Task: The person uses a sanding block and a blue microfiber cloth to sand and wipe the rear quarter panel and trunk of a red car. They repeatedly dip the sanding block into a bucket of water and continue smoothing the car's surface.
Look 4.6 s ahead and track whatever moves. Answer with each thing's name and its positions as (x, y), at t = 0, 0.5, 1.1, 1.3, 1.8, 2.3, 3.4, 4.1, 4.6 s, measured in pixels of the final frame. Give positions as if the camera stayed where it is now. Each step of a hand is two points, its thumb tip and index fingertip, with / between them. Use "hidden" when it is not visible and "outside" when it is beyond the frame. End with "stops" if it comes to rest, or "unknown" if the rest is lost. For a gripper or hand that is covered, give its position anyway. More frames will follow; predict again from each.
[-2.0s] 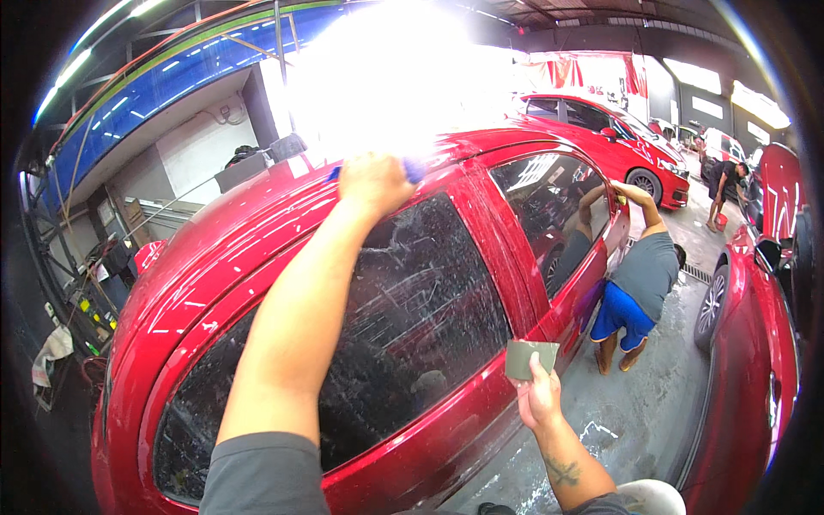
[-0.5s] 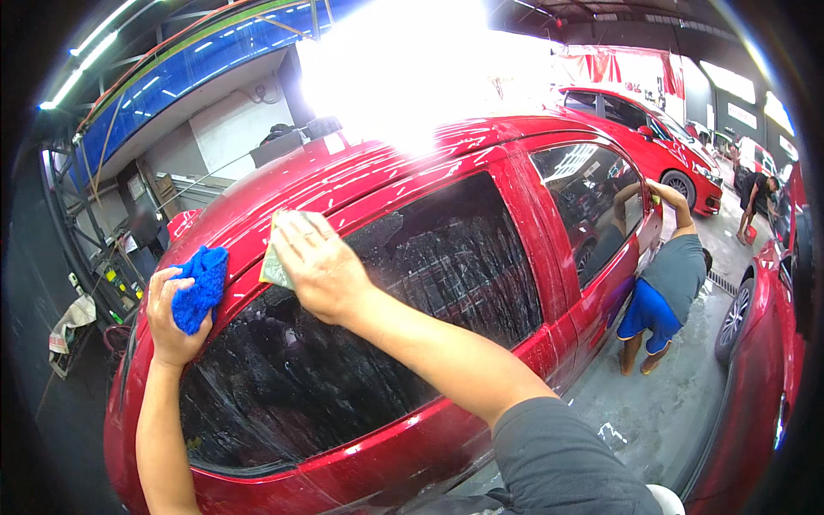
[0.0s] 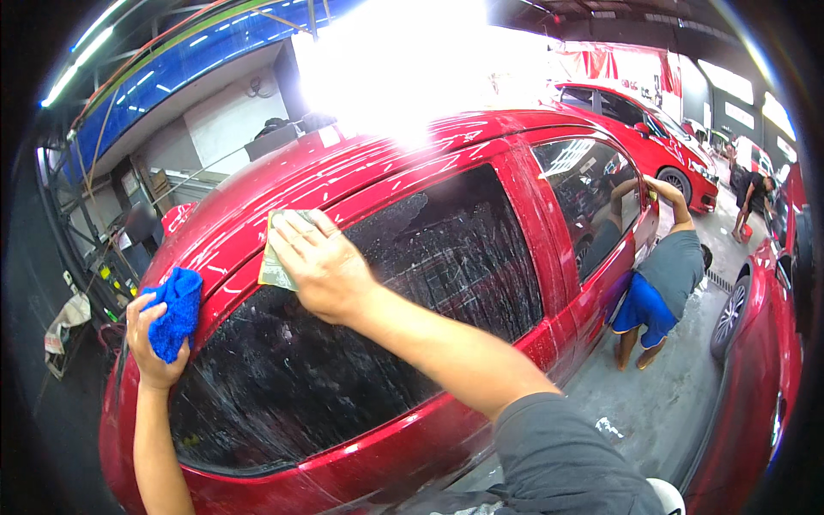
gray-green sanding block: (286, 250) (267, 245) (361, 171) (389, 152) (336, 175) (272, 224) (502, 120) (250, 282) (216, 298)
right hand: (296, 261)/(279, 233) (274, 257)/(263, 232) (420, 152)/(417, 147) (373, 169)/(375, 158) (328, 193)/(337, 187) (268, 230)/(266, 212) (490, 125)/(492, 122) (264, 295)/(247, 259) (221, 322)/(208, 285)

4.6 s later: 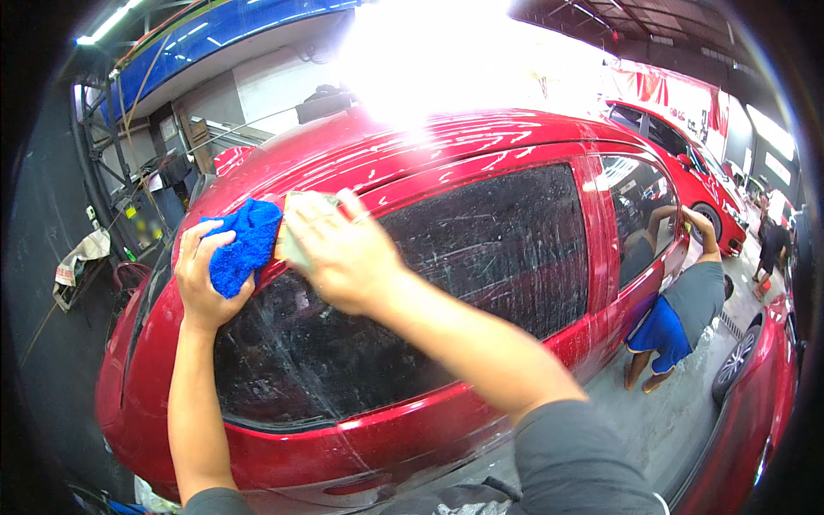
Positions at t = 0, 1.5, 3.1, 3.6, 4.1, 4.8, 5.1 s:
blue microfiber cloth: (243, 245) (230, 248) (225, 245) (194, 275) (177, 298) (158, 339) (153, 340)
gray-green sanding block: (301, 232) (347, 179) hidden hidden hidden (186, 293) hidden
left hand: (244, 268)/(229, 234) (234, 272)/(219, 238) (228, 263)/(210, 231) (199, 292)/(182, 267) (184, 309)/(165, 288) (164, 354)/(143, 335) (162, 354)/(139, 337)
right hand: (302, 257)/(295, 216) (343, 192)/(346, 179) (560, 130)/(561, 119) (438, 175)/(438, 155) (345, 218)/(350, 185) (187, 288)/(196, 279) (275, 202)/(290, 188)

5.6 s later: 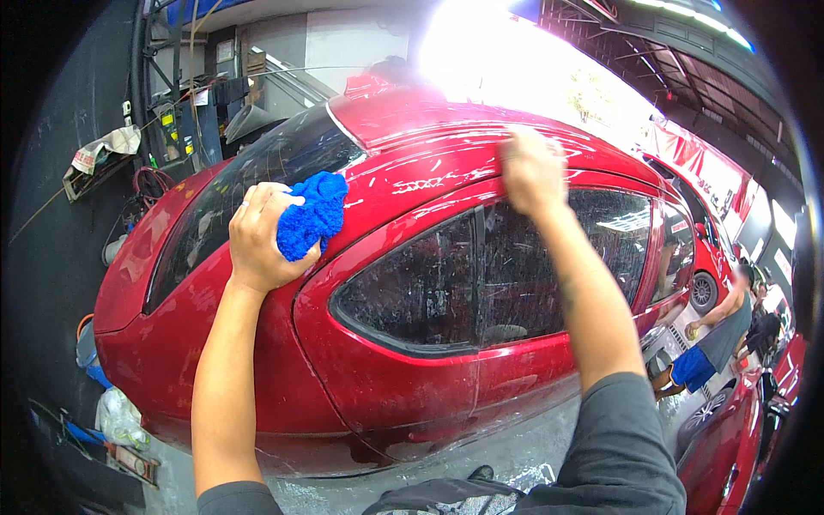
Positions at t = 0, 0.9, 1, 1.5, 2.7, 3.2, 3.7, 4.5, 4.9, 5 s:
blue microfiber cloth: (312, 214) (274, 217) (283, 210) (240, 214) (252, 216) (273, 223) (271, 229) (385, 188) (354, 181) (343, 186)
gray-green sanding block: hidden hidden (641, 165) hidden (495, 175) (466, 200) (451, 193) (590, 159) (609, 168) (614, 170)
left hand: (309, 236)/(301, 201) (277, 235)/(261, 200) (278, 230)/(261, 197) (231, 219)/(205, 200) (253, 223)/(229, 205) (276, 235)/(254, 214) (275, 243)/(254, 218) (381, 210)/(379, 175) (358, 199)/(342, 169) (347, 201)/(330, 170)
right hand: (492, 151)/(496, 134) (587, 158)/(586, 159) (611, 158)/(608, 159) (632, 171)/(628, 169) (500, 196)/(499, 175) (475, 210)/(478, 184) (467, 204)/(465, 172) (587, 169)/(587, 159) (638, 177)/(637, 171) (616, 180)/(616, 170)

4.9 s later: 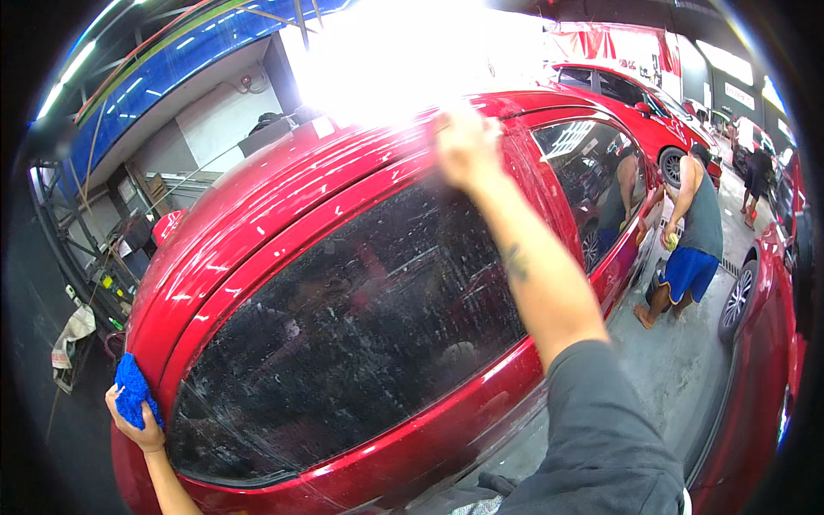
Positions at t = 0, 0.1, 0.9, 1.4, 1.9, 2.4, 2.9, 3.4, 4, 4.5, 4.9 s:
blue microfiber cloth: (131, 390) (128, 399) (127, 399) (132, 414) (128, 468) stops
gray-green sanding block: (342, 171) (355, 165) hidden hidden (131, 407) (128, 388) (126, 364) (134, 375) (144, 387) (147, 382) (145, 371)
left hand: (140, 402)/(121, 388) (135, 408)/(116, 394) (137, 408)/(117, 395) (143, 426)/(119, 415) (138, 474)/(120, 468) stops
right hand: (422, 134)/(427, 120) (366, 179)/(364, 159) (375, 164)/(376, 142) (144, 379)/(141, 358) (135, 414)/(127, 392) (136, 409)/(129, 387) (136, 386)/(128, 361) (158, 359)/(155, 328) (155, 407)/(139, 380) (155, 406)/(145, 378) (161, 400)/(146, 373)

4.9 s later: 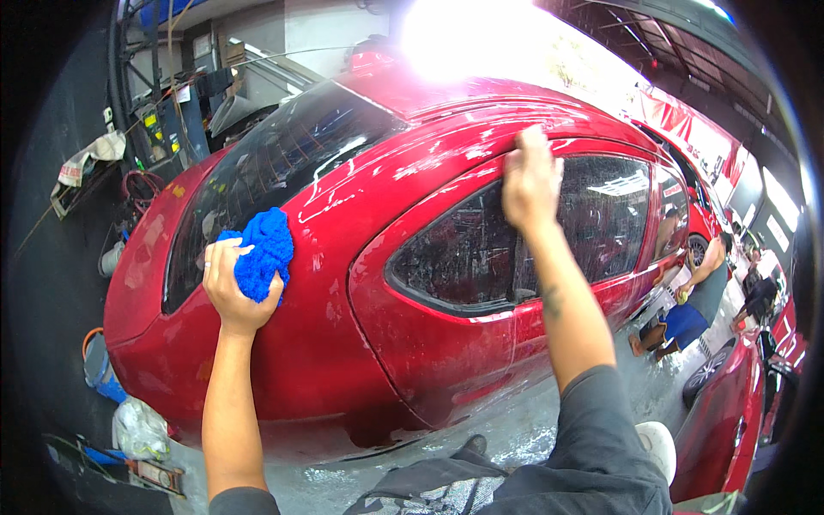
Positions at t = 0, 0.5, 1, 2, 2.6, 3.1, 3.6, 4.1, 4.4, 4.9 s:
blue microfiber cloth: (264, 252) (266, 250) (264, 252) (463, 137) (482, 133) (484, 131) (480, 131) (432, 145) (312, 212) (202, 290)
gray-green sanding block: (528, 140) (530, 124) hidden hidden hidden hidden hidden hidden hidden hidden
left hand: (271, 269)/(248, 247) (272, 269)/(250, 247) (267, 273)/(247, 249) (460, 151)/(467, 119) (481, 148)/(484, 115) (480, 148)/(487, 116) (480, 148)/(480, 116) (431, 160)/(427, 137) (317, 224)/(300, 208) (204, 294)/(190, 285)
right hand: (484, 172)/(490, 142) (494, 142)/(497, 121) (496, 141)/(500, 125) (592, 142)/(594, 130) (624, 150)/(624, 141) (648, 142)/(647, 137) (620, 139)/(618, 131) (545, 134)/(545, 123) (484, 144)/(492, 125) (377, 178)/(385, 151)

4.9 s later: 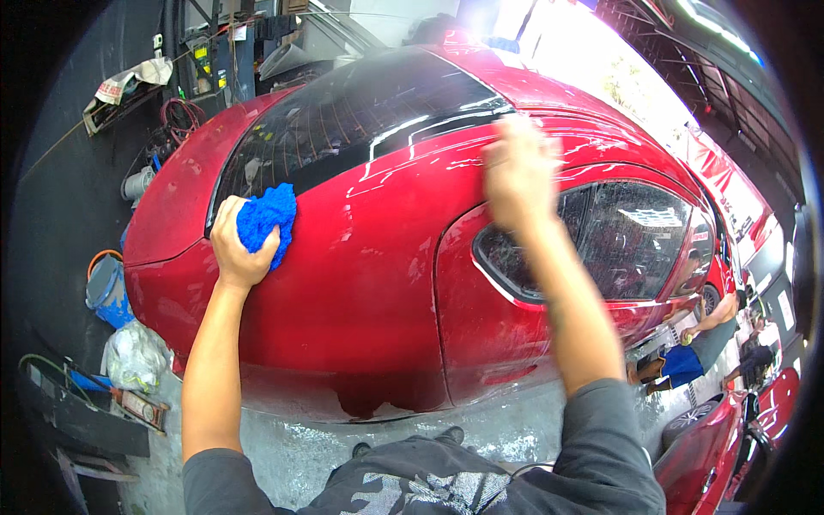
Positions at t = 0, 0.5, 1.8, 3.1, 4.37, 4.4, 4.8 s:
blue microfiber cloth: (268, 220) (263, 222) (262, 218) (264, 217) (257, 230) (263, 230) (199, 264)
gray-green sanding block: hidden hidden (386, 252) (614, 160) (489, 147) (478, 149) (342, 186)
left hand: (269, 224)/(254, 212) (272, 227)/(252, 210) (269, 225)/(255, 212) (257, 227)/(245, 214) (261, 235)/(243, 219) (269, 236)/(251, 219) (208, 279)/(192, 259)
right hand: (487, 152)/(498, 130) (507, 156)/(525, 130) (374, 275)/(378, 235) (576, 164)/(577, 157) (413, 194)/(413, 159) (458, 171)/(464, 138) (336, 213)/(339, 175)

